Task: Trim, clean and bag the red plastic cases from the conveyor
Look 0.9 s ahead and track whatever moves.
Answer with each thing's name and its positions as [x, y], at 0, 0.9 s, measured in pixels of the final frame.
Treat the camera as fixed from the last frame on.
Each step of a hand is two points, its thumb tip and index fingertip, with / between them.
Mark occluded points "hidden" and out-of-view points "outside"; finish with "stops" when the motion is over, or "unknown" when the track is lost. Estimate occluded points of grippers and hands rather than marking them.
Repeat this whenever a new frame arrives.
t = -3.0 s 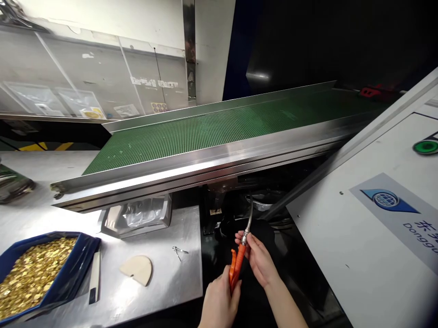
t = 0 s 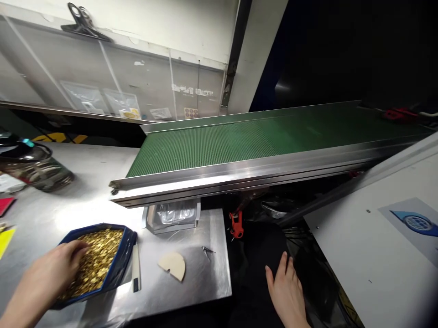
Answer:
left hand: [84, 240]/[83, 252] [216, 274]/[218, 268]
right hand: [270, 267]/[286, 253] [213, 275]/[206, 274]

